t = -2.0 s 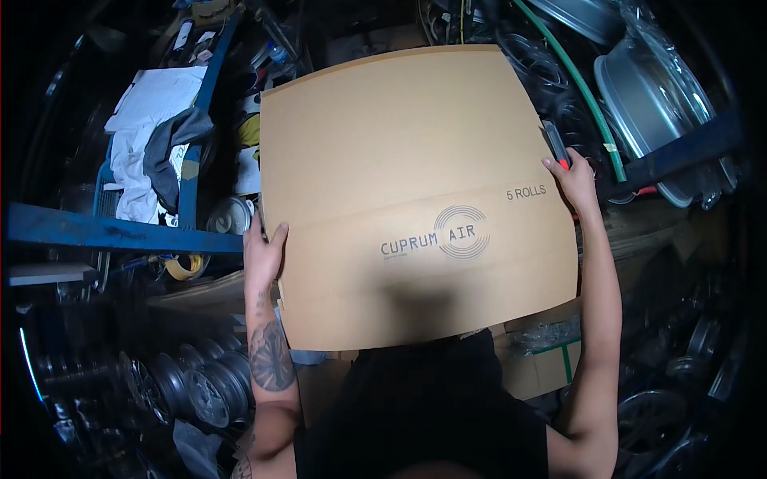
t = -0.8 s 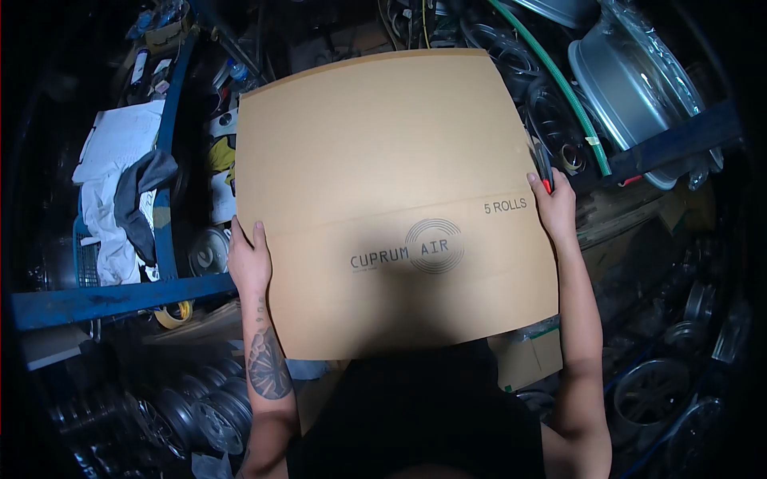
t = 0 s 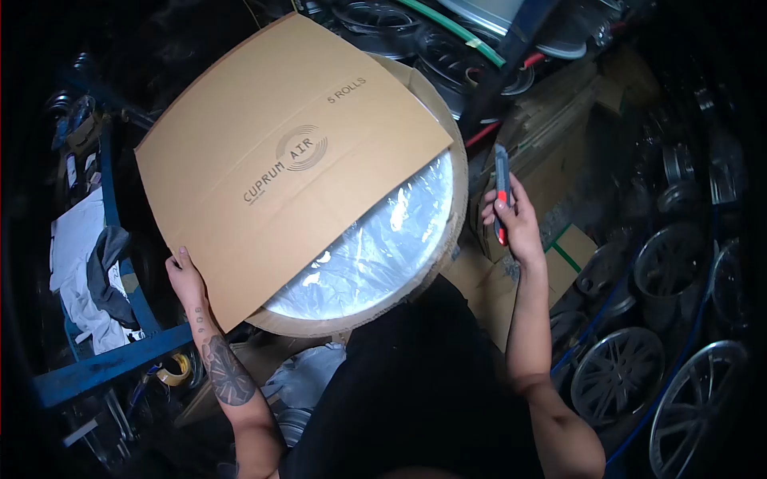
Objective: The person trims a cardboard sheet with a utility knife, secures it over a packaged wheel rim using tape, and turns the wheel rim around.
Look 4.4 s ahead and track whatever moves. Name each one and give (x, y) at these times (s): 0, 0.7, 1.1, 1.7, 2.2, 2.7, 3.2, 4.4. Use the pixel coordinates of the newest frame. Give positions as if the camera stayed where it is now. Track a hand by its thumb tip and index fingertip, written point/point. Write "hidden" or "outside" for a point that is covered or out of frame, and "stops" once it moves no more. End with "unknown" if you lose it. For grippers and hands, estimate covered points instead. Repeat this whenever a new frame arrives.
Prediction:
Cuprum Air cardboard sheet: (278, 153) (300, 160) (300, 160) (300, 160) (300, 160) (300, 160) (300, 160) (307, 142)
red and black utility knife: (502, 192) (491, 249) (492, 265) (469, 307) (441, 324) (417, 354) (505, 344) (481, 166)
left hand: (182, 246)/(185, 255) (430, 272)/(418, 271) (473, 238)/(461, 238) (462, 252)/(452, 248) (455, 252)/(446, 245) (462, 250)/(456, 243) (350, 369)/(337, 364) (193, 269)/(191, 275)
right hand: (497, 200)/(502, 172) (488, 245)/(477, 237) (489, 261)/(481, 236) (468, 296)/(466, 267) (441, 321)/(444, 291) (418, 360)/(419, 329) (508, 345)/(490, 337) (483, 160)/(495, 181)

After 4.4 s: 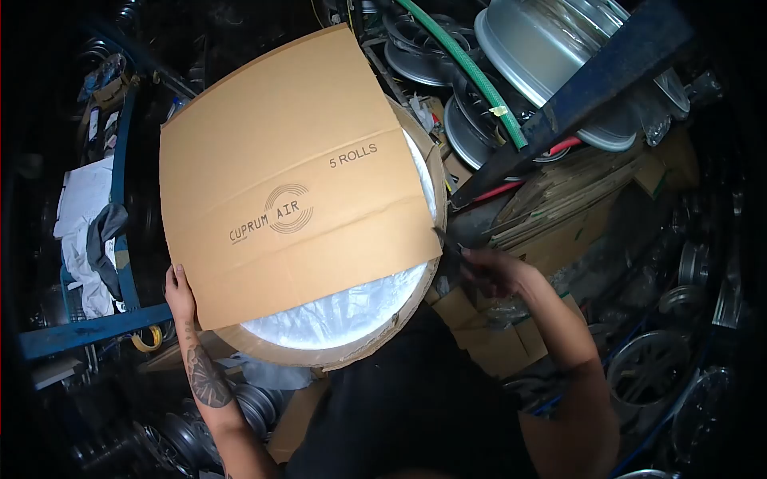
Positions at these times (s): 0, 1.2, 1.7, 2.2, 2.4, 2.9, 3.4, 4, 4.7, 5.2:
Cuprum Air cardboard sheet: (294, 182) (296, 227) (304, 219) (301, 220) (303, 220) (295, 209) (316, 197) (322, 211) (308, 196) (307, 198)
red and black utility knife: (459, 255) (435, 159) (446, 153) (436, 156) (437, 155) (430, 161) (346, 60) (354, 60) (315, 51) (314, 53)
left hand: (177, 265)/(176, 265) (186, 268)/(180, 264) (189, 254)/(175, 242) (198, 256)/(169, 253) (197, 250)/(172, 251) (187, 218)/(161, 215) (282, 77)/(270, 80) (322, 86)/(312, 63) (288, 73)/(261, 41) (278, 77)/(270, 46)
right hand: (464, 249)/(469, 275) (417, 177)/(446, 150) (427, 172)/(439, 156) (424, 177)/(443, 156) (431, 167)/(453, 147) (422, 173)/(441, 160) (358, 63)/(359, 57) (352, 67)/(350, 66) (325, 52)/(327, 44) (328, 51)/(330, 47)

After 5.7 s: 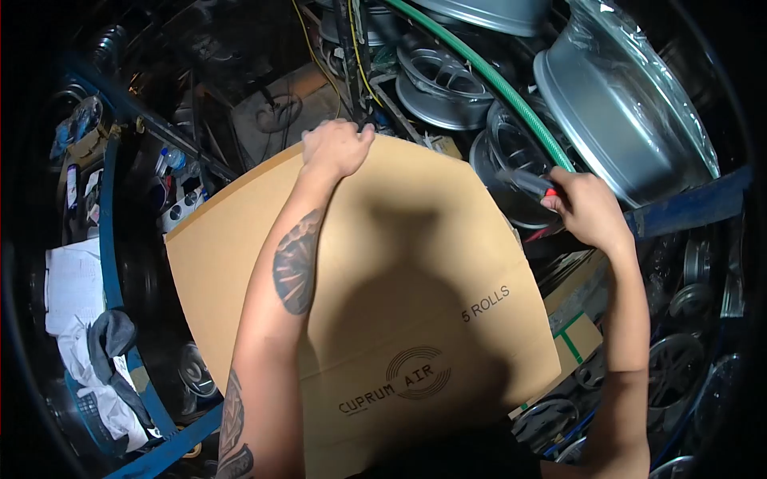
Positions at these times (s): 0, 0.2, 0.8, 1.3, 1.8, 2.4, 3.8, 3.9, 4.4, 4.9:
Cuprum Air cardboard sheet: (360, 299) (364, 289) (362, 291) (362, 294) (351, 304) (320, 308) (297, 338) (295, 335) (308, 313) (297, 322)
red and black utility knife: (535, 187) (502, 179) (448, 166) (412, 146) (432, 134) (316, 129) (172, 264) (181, 235) (210, 194) (196, 232)
left hand: (370, 130)/(351, 136) (371, 126)/(348, 120) (359, 122)/(349, 111) (350, 117)/(347, 112) (357, 132)/(350, 141) (221, 250)/(213, 249) (204, 305)/(180, 280) (201, 306)/(183, 280) (188, 277)/(204, 289) (188, 288)/(177, 288)
right hand: (549, 199)/(557, 189) (493, 178)/(487, 163) (448, 178)/(460, 182) (410, 152)/(422, 147) (427, 124)/(437, 134) (318, 134)/(327, 128) (182, 273)/(181, 269) (189, 237)/(189, 234) (215, 197)/(234, 200) (190, 236)/(200, 217)

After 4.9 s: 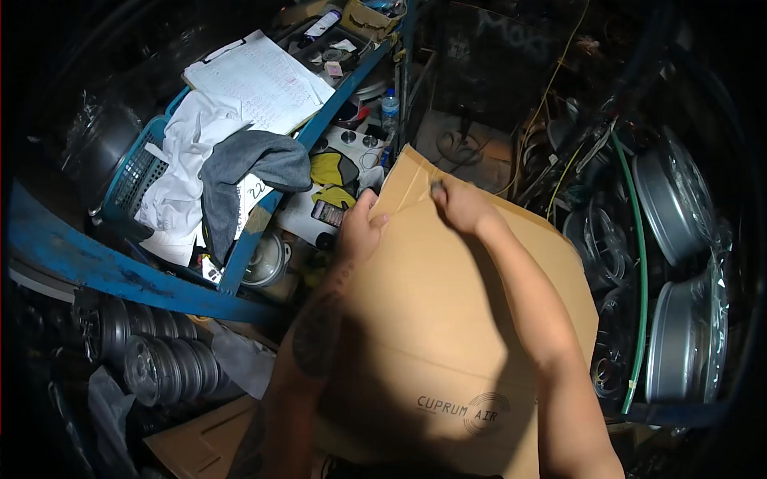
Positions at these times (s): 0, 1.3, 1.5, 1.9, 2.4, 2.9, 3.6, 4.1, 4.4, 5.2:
Cuprum Air cardboard sheet: (449, 321) (449, 329) (458, 332) (469, 348) (508, 385) (507, 388) (492, 380) (494, 380) (497, 379) (503, 388)
red and black utility knife: (437, 192) (459, 173) (492, 261) (512, 417) (549, 465) (543, 471) (570, 456) (573, 445) outside outside
left hand: (387, 215)/(378, 205) (415, 226)/(395, 180) (414, 214)/(411, 201) (414, 215)/(407, 205) (525, 440)/(557, 423) (555, 445)/(570, 430) (555, 417)/(598, 386) (555, 419)/(590, 403) (558, 419)/(576, 409) (560, 459)/(556, 448)
right hand: (436, 191)/(447, 187) (462, 181)/(461, 190) (496, 248)/(488, 248) (510, 422)/(518, 399) (554, 465)/(556, 455) (552, 470)/(555, 458) (563, 465)/(577, 451) (567, 457)/(575, 441) outside/(541, 474) outside

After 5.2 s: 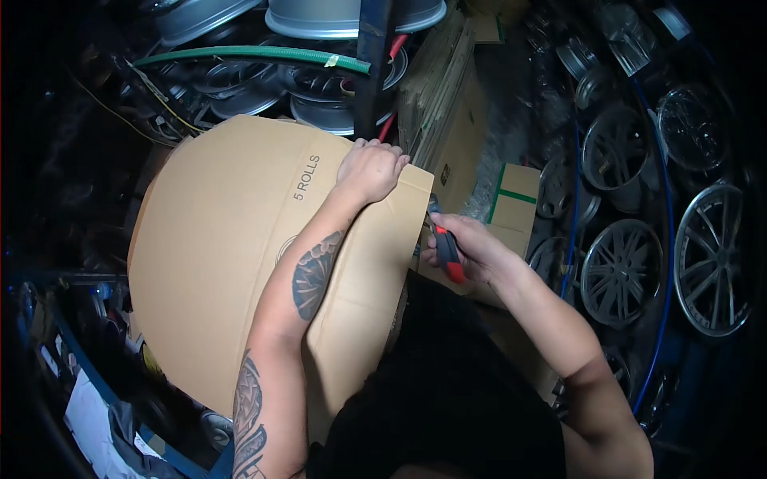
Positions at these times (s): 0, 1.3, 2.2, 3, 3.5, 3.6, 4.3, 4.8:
Cuprum Air cardboard sheet: (264, 257) (255, 257) (246, 278) (264, 369) (272, 374) (275, 375) (271, 378) (262, 383)
red and black utility knife: (443, 243) (411, 233) (300, 131) (260, 311) (311, 438) (315, 439) (240, 443) (292, 462)
left hand: (406, 160)/(392, 163) (380, 147)/(380, 145) (379, 207)/(365, 184) (341, 409)/(328, 440) (349, 381)/(344, 425) (350, 379)/(344, 426) (341, 391)/(340, 420) (327, 424)/(328, 424)
right hand: (436, 212)/(430, 227) (402, 207)/(400, 212) (288, 106)/(287, 144) (247, 324)/(252, 325) (323, 425)/(328, 426) (327, 426)/(332, 423) (244, 442)/(238, 433) (292, 461)/(279, 452)

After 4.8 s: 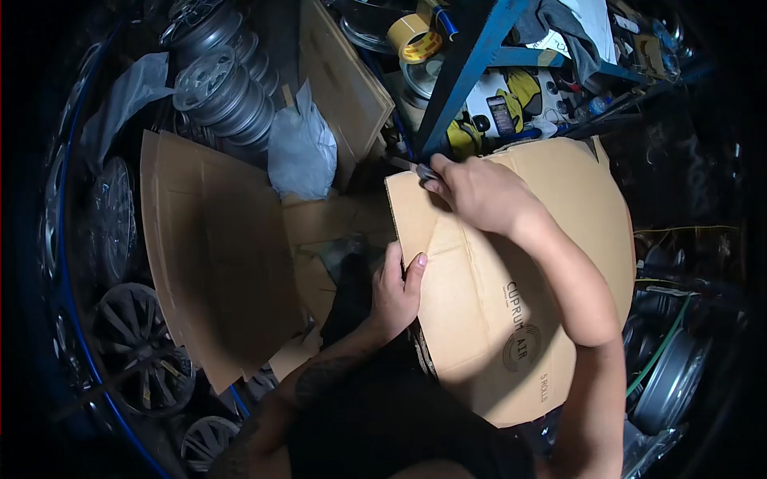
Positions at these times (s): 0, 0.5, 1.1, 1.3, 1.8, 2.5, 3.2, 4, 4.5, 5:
red and black utility knife: (428, 176) (435, 203) (434, 180) (411, 188) (444, 144) (535, 231) (541, 218) (522, 249) stops
roll of tan packing tape: (415, 38) (415, 38) (415, 38) (415, 38) (415, 38) (415, 38) (415, 38) (407, 42) (581, 331) (615, 339)
left hand: (422, 257)/(414, 248) (421, 257)/(416, 259) (423, 257)/(419, 255) (421, 264)/(384, 230) (438, 287)/(422, 225) (457, 210)/(459, 164) (463, 181)/(472, 162) (436, 16)/(442, 20) (631, 285)/(617, 284) (627, 257)/(625, 251)
right hand: (435, 184)/(446, 176) (450, 219)/(466, 212) (453, 198)/(459, 186) (430, 192)/(438, 189) (462, 157)/(461, 155) (536, 243)/(548, 217) (542, 226)/(548, 208) (475, 223)/(508, 184) (582, 358)/(625, 347) (630, 340)/(628, 326)

